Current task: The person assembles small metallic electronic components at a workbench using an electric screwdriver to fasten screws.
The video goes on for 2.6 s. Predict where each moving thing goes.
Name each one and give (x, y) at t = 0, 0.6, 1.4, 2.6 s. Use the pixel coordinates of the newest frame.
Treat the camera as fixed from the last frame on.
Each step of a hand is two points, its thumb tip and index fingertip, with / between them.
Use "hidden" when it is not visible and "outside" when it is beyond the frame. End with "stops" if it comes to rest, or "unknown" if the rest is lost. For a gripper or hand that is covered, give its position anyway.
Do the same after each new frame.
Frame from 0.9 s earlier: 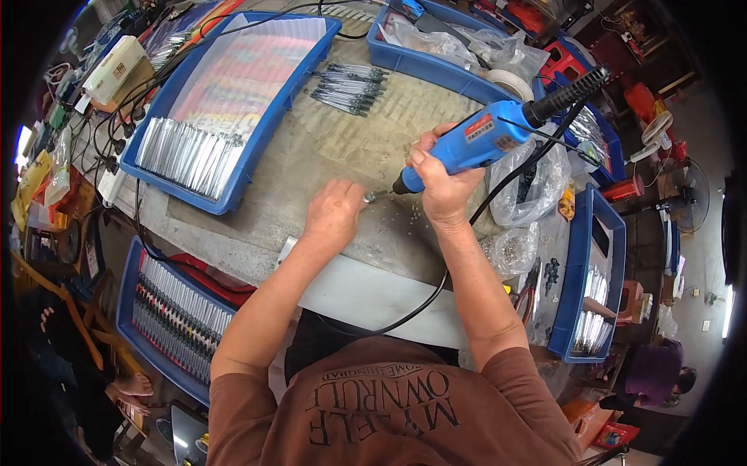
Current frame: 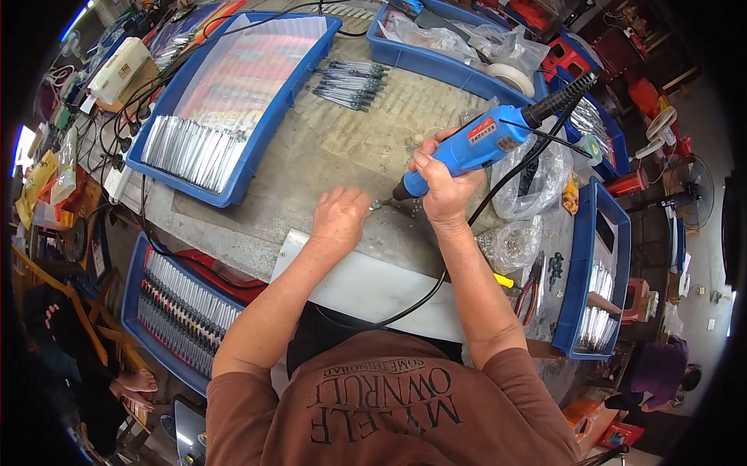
blue electric screwdriver: (477, 143) (485, 146) (485, 151) (489, 155)
right hand: (424, 157)/(440, 132) (432, 160)/(446, 138) (435, 161)/(449, 138) (441, 165)/(455, 145)

